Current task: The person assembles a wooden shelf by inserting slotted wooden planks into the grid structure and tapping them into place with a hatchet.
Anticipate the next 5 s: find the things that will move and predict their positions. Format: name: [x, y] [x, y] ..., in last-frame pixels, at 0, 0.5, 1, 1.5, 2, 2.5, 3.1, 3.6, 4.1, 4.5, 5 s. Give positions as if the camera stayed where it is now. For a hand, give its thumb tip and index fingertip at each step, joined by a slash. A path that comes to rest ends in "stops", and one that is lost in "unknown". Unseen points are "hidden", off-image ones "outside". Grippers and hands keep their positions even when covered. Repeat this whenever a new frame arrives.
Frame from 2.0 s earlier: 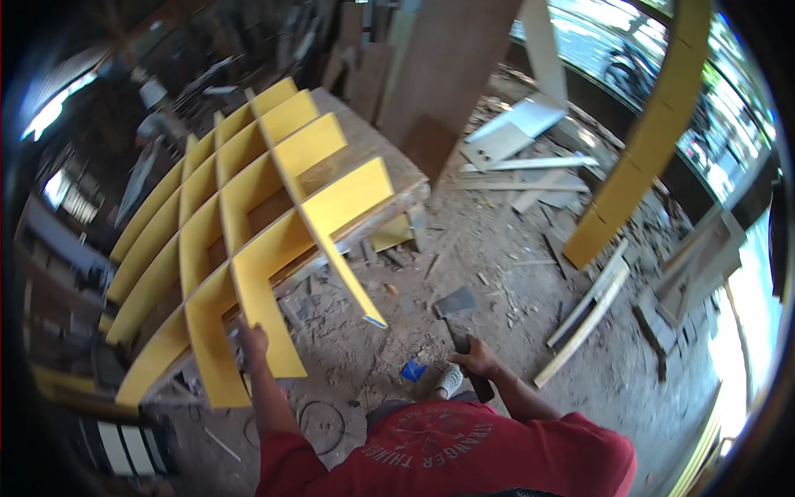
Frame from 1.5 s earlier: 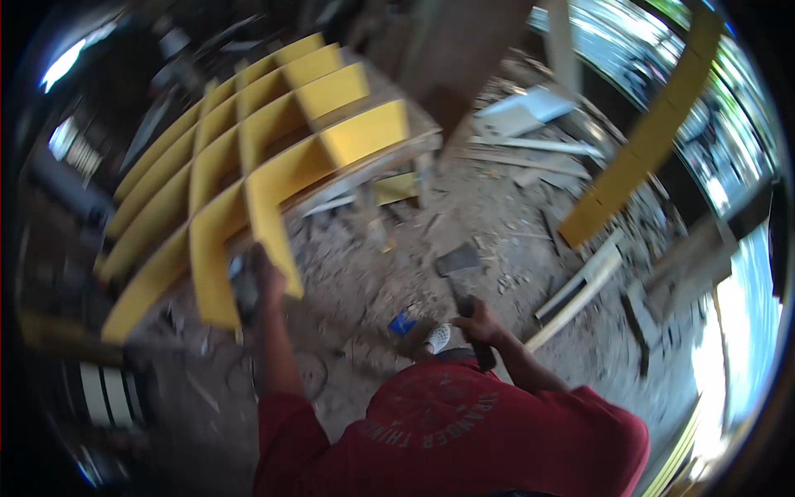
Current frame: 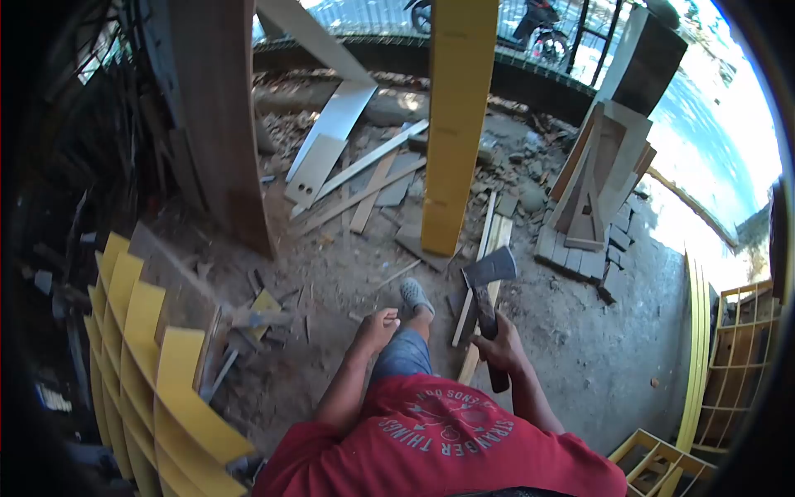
hatchet with dark handle: [487, 308] [504, 155] [487, 55] [487, 60] [477, 90] [376, 139] [211, 409] [155, 412] [131, 481] hidden hidden
long yellow slotted plank: [460, 93] [460, 93] [467, 1] outside [426, 15] [152, 150] outside outside outside outside outside
left hand: [398, 321]/[395, 311] [426, 112]/[425, 111] [447, 55]/[432, 46] [450, 52]/[434, 46] [408, 53]/[408, 63] [202, 242]/[206, 243] outside outside unknown
right hand: [473, 338]/[482, 323] [491, 167]/[500, 162] [477, 61]/[484, 50] [479, 71]/[483, 58] [473, 105]/[468, 75] [372, 166]/[362, 151] [239, 432]/[210, 415] [179, 438]/[162, 419] outside/[141, 482] outside outside

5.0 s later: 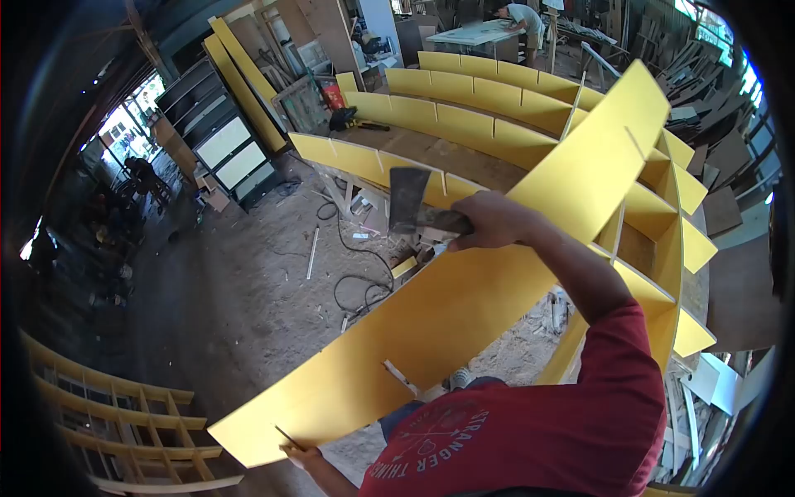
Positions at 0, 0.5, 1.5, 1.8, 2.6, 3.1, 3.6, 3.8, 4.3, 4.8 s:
hatchet with dark handle: [437, 217] [379, 201] [449, 238] [447, 254] [430, 257] [457, 171] [485, 114] [488, 135] [475, 159] [487, 157]
long yellow slotted plank: [453, 304] [401, 272] [301, 328] [311, 324] [362, 263] [393, 194] [435, 137] [441, 150] [439, 148] [441, 142]
left hand: [275, 445]/[282, 432] [292, 440]/[298, 431] [223, 430]/[230, 413] [217, 437]/[223, 419] [246, 354]/[262, 345] [272, 317]/[290, 311] [301, 267]/[316, 265] [305, 263]/[320, 263] [290, 294]/[306, 291] [327, 259]/[327, 257]
right hand: [454, 250]/[460, 223] [389, 221]/[395, 205] [429, 222]/[440, 218] [432, 234]/[434, 234] [422, 235]/[431, 233] [449, 150]/[455, 153] [478, 100]/[483, 104] [481, 123]/[487, 128] [467, 146]/[467, 150] [480, 145]/[481, 148]

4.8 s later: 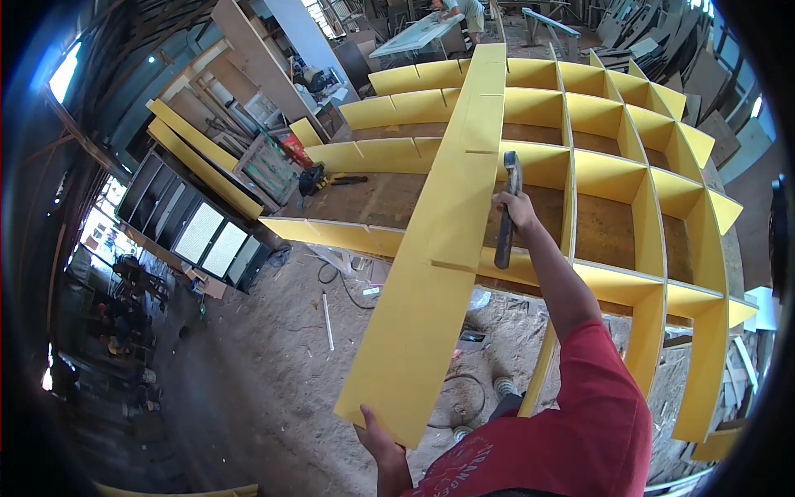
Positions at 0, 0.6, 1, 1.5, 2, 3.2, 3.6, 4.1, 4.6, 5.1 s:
hatchet with dark handle: [508, 209] [542, 274] [542, 306] [547, 305] [549, 304] [546, 303] [545, 304] [520, 259] [467, 224] [461, 226]
long yellow slotted plank: [450, 211] [423, 231] [417, 237] [439, 256] [449, 246] [451, 237] [459, 232] [454, 230] [452, 233] [449, 241]
left hand: [364, 408]/[361, 397] [346, 366]/[331, 359] [357, 362]/[343, 354] [396, 375]/[381, 368] [399, 374]/[384, 367] [399, 373]/[391, 369] [415, 376]/[411, 370] [406, 369]/[400, 352] [406, 370]/[398, 351] [404, 375]/[397, 354]
right hand: [496, 196]/[496, 198] [526, 273]/[531, 252] [528, 306]/[533, 282] [537, 300]/[540, 282] [539, 295]/[542, 284] [536, 297]/[539, 286] [532, 296]/[537, 284] [499, 264]/[524, 261] [473, 242]/[476, 229] [469, 247]/[474, 232]

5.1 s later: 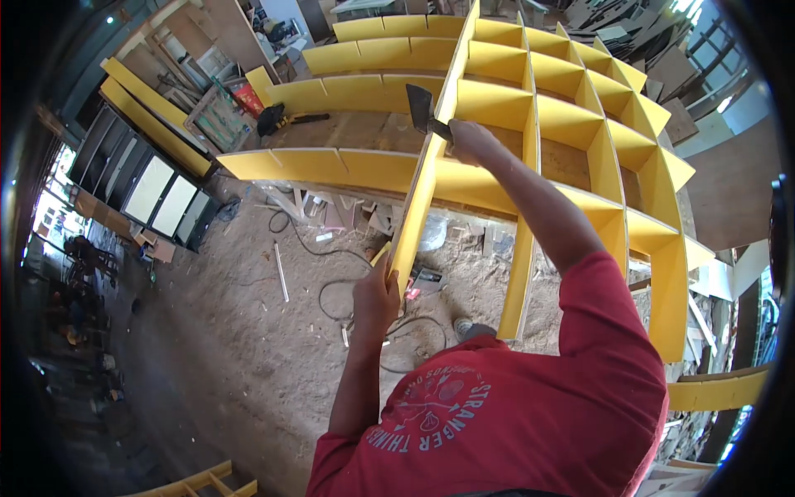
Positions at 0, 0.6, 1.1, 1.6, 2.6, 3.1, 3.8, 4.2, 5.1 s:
hatchet with dark handle: [443, 130] [452, 148] [475, 211] [466, 196] [505, 196] [478, 237] [472, 204] [428, 168] [397, 117]
long yellow slotted plank: [439, 134] [437, 143] [435, 126] [439, 124] [413, 133] [482, 142] stops
left hand: [395, 274]/[385, 253] [392, 274]/[384, 254] [394, 270]/[383, 253] [394, 267]/[386, 252] [384, 276]/[386, 249] [323, 236]/[329, 235] [267, 161]/[275, 158] [268, 147]/[274, 152] [350, 152]/[355, 149]
right hand: [451, 149]/[455, 137] [455, 161]/[456, 151] [480, 211]/[480, 210] [465, 197]/[465, 198] [502, 208]/[515, 203] [462, 236]/[472, 239] [450, 212]/[467, 214] [411, 169]/[426, 177] [391, 111]/[394, 127]

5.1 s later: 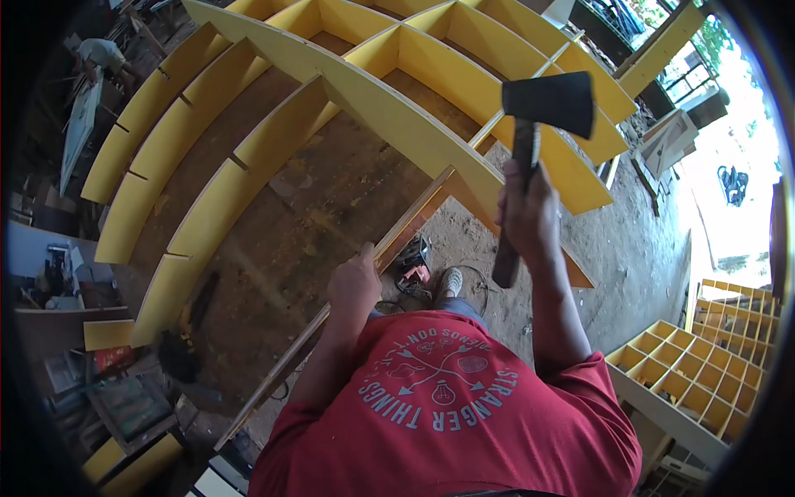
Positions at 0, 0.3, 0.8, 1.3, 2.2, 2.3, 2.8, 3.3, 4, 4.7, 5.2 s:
hatchet with dark handle: [523, 164] [478, 172] [452, 166] [444, 193] [261, 297] [268, 286] [272, 293] [274, 293] [274, 287] [265, 279] [270, 275]
left hand: [371, 265]/[366, 256] [374, 264]/[368, 257] [369, 268]/[365, 258] [398, 347]/[388, 342] [287, 311]/[287, 315] [285, 300]/[288, 303] [283, 304]/[287, 301] [283, 303]/[289, 302] [286, 298]/[296, 302] [283, 291]/[291, 302] [285, 289]/[293, 300]
right hand: [509, 164]/[509, 177] [468, 172]/[482, 178] [436, 167]/[447, 170] [424, 204]/[426, 196] [311, 103]/[313, 88] [323, 79]/[310, 63] [319, 74]/[315, 70] [312, 70]/[308, 70] [306, 74]/[303, 67] [290, 62]/[285, 60] [309, 68]/[305, 62]

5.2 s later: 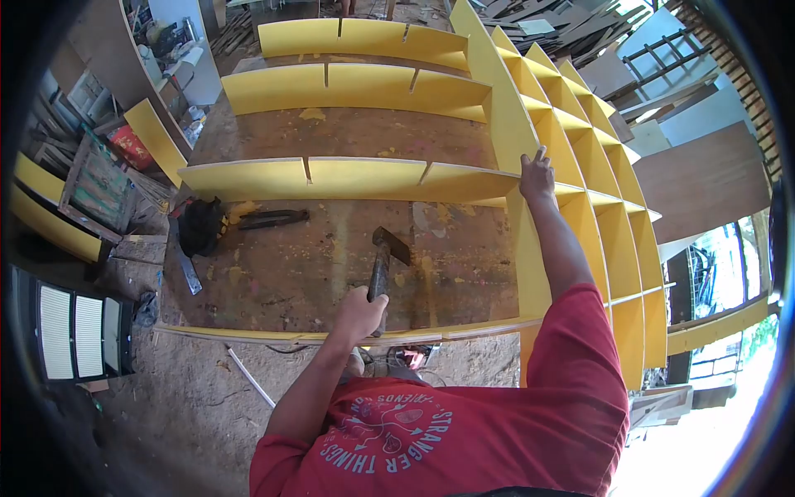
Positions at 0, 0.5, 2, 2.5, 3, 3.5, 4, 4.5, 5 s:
hatchet with dark handle: [380, 275] [379, 273] [326, 429] [182, 377] [77, 266] [82, 186] [146, 78] [239, 8] outside
left hand: [384, 296]/[377, 308] [382, 298]/[374, 307] [237, 375]/[235, 365] [158, 376]/[159, 372] [59, 264]/[66, 248] [72, 171]/[80, 160] [137, 72]/[145, 69] [216, 12]/[220, 13] outside
right hand: [528, 170]/[528, 162] [521, 172]/[526, 166] [309, 426]/[323, 403] [170, 374]/[185, 355] [71, 283]/[80, 268] [80, 214]/[87, 206] [137, 88]/[145, 88] [224, 13]/[227, 19] outside

